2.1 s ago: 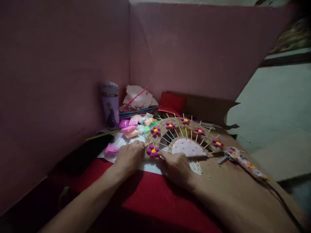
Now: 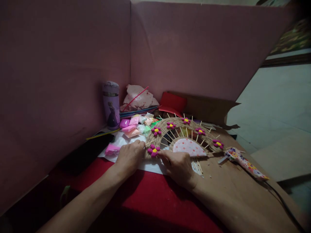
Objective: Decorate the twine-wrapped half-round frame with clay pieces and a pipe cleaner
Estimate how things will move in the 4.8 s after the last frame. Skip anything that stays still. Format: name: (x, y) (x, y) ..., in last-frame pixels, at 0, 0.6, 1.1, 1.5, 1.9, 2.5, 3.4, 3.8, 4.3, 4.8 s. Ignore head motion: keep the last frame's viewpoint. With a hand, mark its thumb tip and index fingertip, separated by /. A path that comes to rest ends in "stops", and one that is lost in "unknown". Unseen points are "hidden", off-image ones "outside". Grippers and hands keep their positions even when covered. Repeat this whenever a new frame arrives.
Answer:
thin wooden skewer: hidden hidden hidden (166, 148) (170, 146) (177, 144) (173, 150) (163, 153) (160, 148) (180, 158)
left hand: (140, 149)/(141, 151) (140, 149)/(141, 151) (141, 150)/(141, 151) (135, 146)/(140, 142) (150, 148)/(152, 149) (145, 141)/(146, 140) (144, 146)/(142, 146) (158, 152)/(157, 143) (149, 135)/(145, 141) (164, 159)/(159, 168)
right hand: (162, 157)/(157, 155) (161, 157)/(157, 155) (162, 160)/(157, 158) (165, 150)/(166, 152) (164, 156)/(157, 146) (171, 144)/(167, 148) (161, 152)/(156, 152) (162, 157)/(162, 168) (167, 152)/(164, 150) (166, 160)/(160, 157)

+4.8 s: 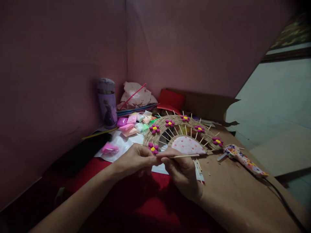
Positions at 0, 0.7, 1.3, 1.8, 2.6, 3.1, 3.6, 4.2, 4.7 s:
thin wooden skewer: (178, 157) (170, 150) (169, 150) (168, 151) (167, 151) (167, 152) (167, 152) (167, 153) (167, 155)
left hand: (162, 158)/(157, 168) (144, 145)/(142, 147) (144, 146)/(143, 146) stops
right hand: (164, 159)/(158, 157) (160, 151)/(155, 153) (161, 151)/(156, 152) (161, 152)/(155, 151) (160, 152)/(154, 152) (159, 153)/(153, 153) (159, 153)/(153, 153) (159, 153)/(152, 153) (158, 154)/(152, 156)

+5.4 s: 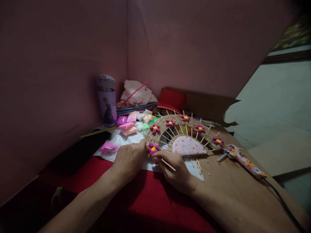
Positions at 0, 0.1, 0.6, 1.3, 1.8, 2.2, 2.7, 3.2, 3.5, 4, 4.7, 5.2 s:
thin wooden skewer: (165, 162) (165, 164) (165, 163) (176, 146) (172, 147) (172, 147) (175, 146) (176, 145) (176, 145) (173, 146) (173, 146) (176, 146)
right hand: (156, 158)/(152, 161) (156, 160)/(152, 161) (156, 158)/(151, 161) (168, 144)/(159, 150) (163, 146)/(158, 156) (163, 147)/(158, 154) (167, 144)/(162, 152) (167, 144)/(161, 152) (168, 143)/(162, 151) (164, 146)/(161, 156) (164, 145)/(160, 156) (168, 144)/(161, 151)

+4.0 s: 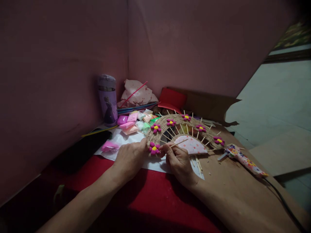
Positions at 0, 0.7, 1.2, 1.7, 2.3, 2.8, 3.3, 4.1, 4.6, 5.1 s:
thin wooden skewer: (173, 146) (173, 145) (177, 145) (177, 146) (179, 152) (184, 147) (179, 151) (179, 141) (178, 142) (177, 143)
left hand: (145, 148)/(145, 147) (144, 148)/(144, 147) (145, 147)/(145, 148) (144, 146)/(144, 148) (156, 150)/(152, 154) (154, 150)/(153, 157) (141, 142)/(144, 146) (144, 149)/(149, 152) (148, 149)/(149, 150) (156, 153)/(160, 154)
right hand: (165, 146)/(161, 155) (164, 145)/(160, 156) (169, 143)/(161, 151) (167, 146)/(163, 155) (167, 152)/(159, 156) (175, 145)/(167, 151) (168, 153)/(161, 158) (173, 139)/(167, 146) (172, 139)/(166, 147) (169, 142)/(163, 148)

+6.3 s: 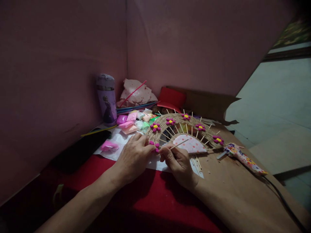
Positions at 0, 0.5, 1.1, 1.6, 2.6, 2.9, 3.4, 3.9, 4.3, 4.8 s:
thin wooden skewer: (174, 147) (167, 154) (165, 157) (172, 147) (175, 143) (175, 143) (174, 143) (173, 144) (172, 145) (171, 146)
left hand: (154, 150)/(156, 151) (152, 151)/(153, 151) (152, 153)/(152, 153) (153, 151)/(154, 152) (143, 146)/(146, 150) (142, 145)/(146, 148) (143, 144)/(146, 148) (143, 148)/(146, 151) (143, 146)/(145, 150) (145, 145)/(146, 150)
right hand: (164, 148)/(159, 155) (158, 157)/(154, 163) (156, 161)/(150, 164) (163, 148)/(159, 155) (168, 141)/(162, 150) (167, 142)/(162, 150) (166, 143)/(162, 151) (165, 145)/(161, 153) (164, 146)/(161, 155) (163, 147)/(160, 156)

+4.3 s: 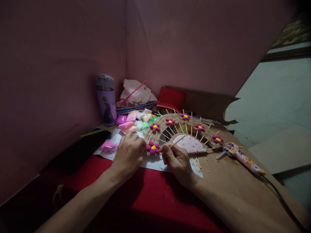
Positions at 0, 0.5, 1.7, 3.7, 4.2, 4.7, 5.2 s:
thin wooden skewer: (172, 145) (171, 146) (165, 156) (173, 140) (172, 140) (180, 137) hidden
left hand: (143, 146)/(145, 150) (144, 145)/(145, 150) (151, 149)/(149, 152) unknown
right hand: (164, 146)/(161, 155) (163, 147)/(160, 156) (156, 159)/(154, 164) (170, 142)/(165, 151) (169, 142)/(164, 152) (177, 134)/(170, 142) (173, 138)/(170, 140)

